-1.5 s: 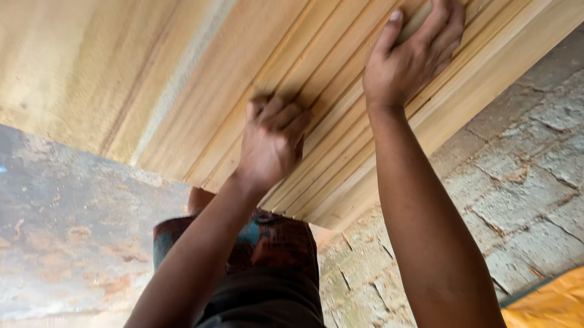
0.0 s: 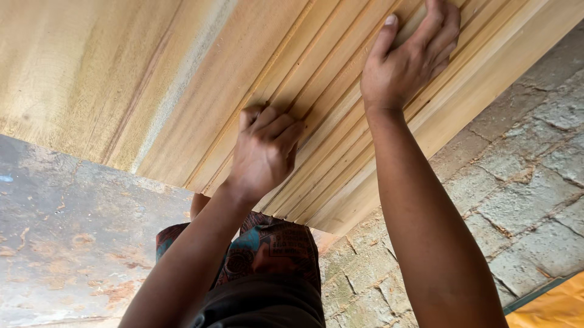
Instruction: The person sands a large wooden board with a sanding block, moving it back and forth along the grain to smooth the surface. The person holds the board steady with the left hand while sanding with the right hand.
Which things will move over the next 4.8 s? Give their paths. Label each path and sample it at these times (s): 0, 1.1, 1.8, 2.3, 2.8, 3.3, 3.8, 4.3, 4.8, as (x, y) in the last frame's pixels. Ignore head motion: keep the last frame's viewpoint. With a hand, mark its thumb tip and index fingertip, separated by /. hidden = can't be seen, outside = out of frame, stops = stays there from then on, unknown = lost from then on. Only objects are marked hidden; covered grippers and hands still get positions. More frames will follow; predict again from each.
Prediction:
folded dark red sandpaper strip: hidden hidden hidden hidden hidden (312, 124) (316, 121) (321, 109) (321, 105)
left hand: (295, 132)/(304, 124) (285, 141)/(283, 132) (303, 120)/(309, 106) (289, 132)/(300, 117) (299, 125)/(310, 112) (306, 124)/(315, 118) (309, 123)/(317, 116) stops
right hand: (395, 20)/outside (392, 18)/outside (392, 22)/outside (393, 21)/outside (392, 20)/(432, 0) (392, 15)/outside (396, 12)/outside (391, 13)/outside (386, 18)/outside

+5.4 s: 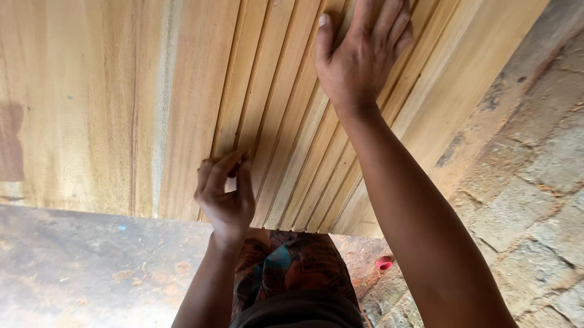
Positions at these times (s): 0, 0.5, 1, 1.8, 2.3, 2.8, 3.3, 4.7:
folded dark red sandpaper strip: (239, 164) (281, 213) (293, 200) (303, 183) (306, 172) (306, 165) (299, 199) (347, 175)
left hand: (243, 161)/(244, 156) (270, 201)/(265, 198) (265, 186)/(263, 176) (267, 160)/(252, 131) (267, 159)/(253, 129) (268, 156)/(255, 124) (269, 154)/(257, 122) (315, 144)/(320, 105)
right hand: (329, 25)/outside (295, 210)/(307, 191) (288, 211)/(297, 196) (300, 183)/(309, 174) (307, 173)/(309, 168) (309, 174)/(308, 169) (301, 200)/(303, 197) (344, 185)/(352, 175)

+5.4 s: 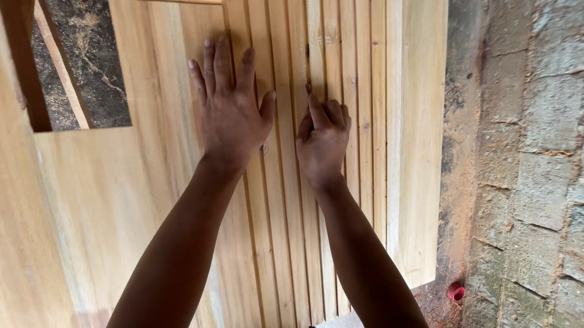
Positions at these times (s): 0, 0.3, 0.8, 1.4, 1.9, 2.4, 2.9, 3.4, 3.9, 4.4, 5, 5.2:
folded dark red sandpaper strip: (308, 91) (309, 64) (311, 49) (310, 28) (314, 52) (313, 32) (312, 50) (310, 31) (310, 48) (312, 44) (313, 30) (314, 57)
left hand: (268, 92)/(244, 49) (273, 79)/(250, 42) (277, 67)/(257, 29) (276, 60)/(259, 25) stops
right hand: (313, 113)/(309, 87) (314, 90)/(311, 65) (318, 72)/(312, 47) (318, 61)/(313, 39) (322, 61)/(316, 39) (320, 59)/(316, 37) (321, 59)/(316, 36) (319, 60)/(314, 40) (316, 61)/(312, 44) (318, 65)/(313, 43) (323, 51)/(318, 28) (322, 67)/(318, 44)

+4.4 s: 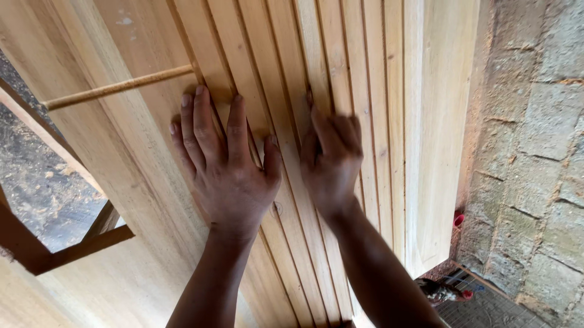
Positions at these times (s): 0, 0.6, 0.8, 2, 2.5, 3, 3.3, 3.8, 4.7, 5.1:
folded dark red sandpaper strip: (309, 100) (309, 81) (314, 126) (298, 80) (302, 101) (302, 98) (302, 84) (301, 88) (330, 169) (317, 163)
right hand: (319, 125)/(311, 102) (324, 106)/(316, 81) (325, 135)/(318, 112) (311, 113)/(303, 90) (312, 116)/(304, 92) (311, 111)/(303, 90) (313, 105)/(305, 85) (314, 102)/(308, 82) (351, 178)/(336, 170) (313, 162)/(327, 157)

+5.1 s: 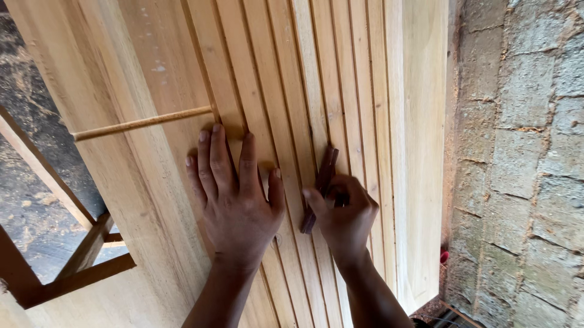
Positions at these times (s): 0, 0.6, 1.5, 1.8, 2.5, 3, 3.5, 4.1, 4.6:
folded dark red sandpaper strip: (320, 189) (311, 142) (299, 117) (302, 127) (310, 136) (310, 130) (307, 113) stops
left hand: (273, 164)/(246, 130) (270, 157)/(242, 126) (266, 157)/(239, 125) (266, 158)/(240, 124) (270, 158)/(246, 125) (272, 158)/(247, 124) (271, 156)/(247, 122) stops
right hand: (316, 187)/(330, 183) (311, 150)/(314, 135) (310, 144)/(302, 121) (314, 151)/(306, 129) (317, 146)/(309, 126) (317, 142)/(309, 121) stops

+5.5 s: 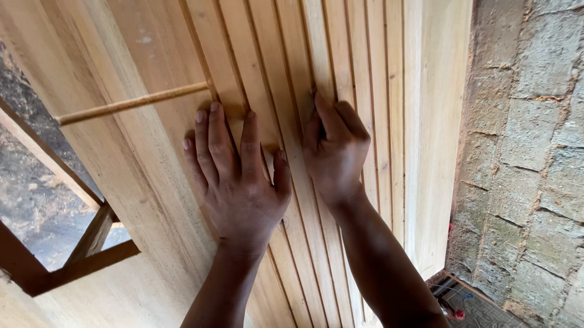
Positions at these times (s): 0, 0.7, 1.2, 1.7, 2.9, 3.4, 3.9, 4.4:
folded dark red sandpaper strip: (314, 96) (315, 104) (313, 111) (315, 116) (304, 48) (315, 102) (316, 132) (310, 101)
right hand: (326, 124)/(319, 102) (326, 125)/(316, 105) (322, 120)/(315, 104) (324, 121)/(317, 99) (318, 71)/(308, 51) (326, 130)/(320, 113) (324, 126)/(316, 105) (322, 126)/(315, 109)

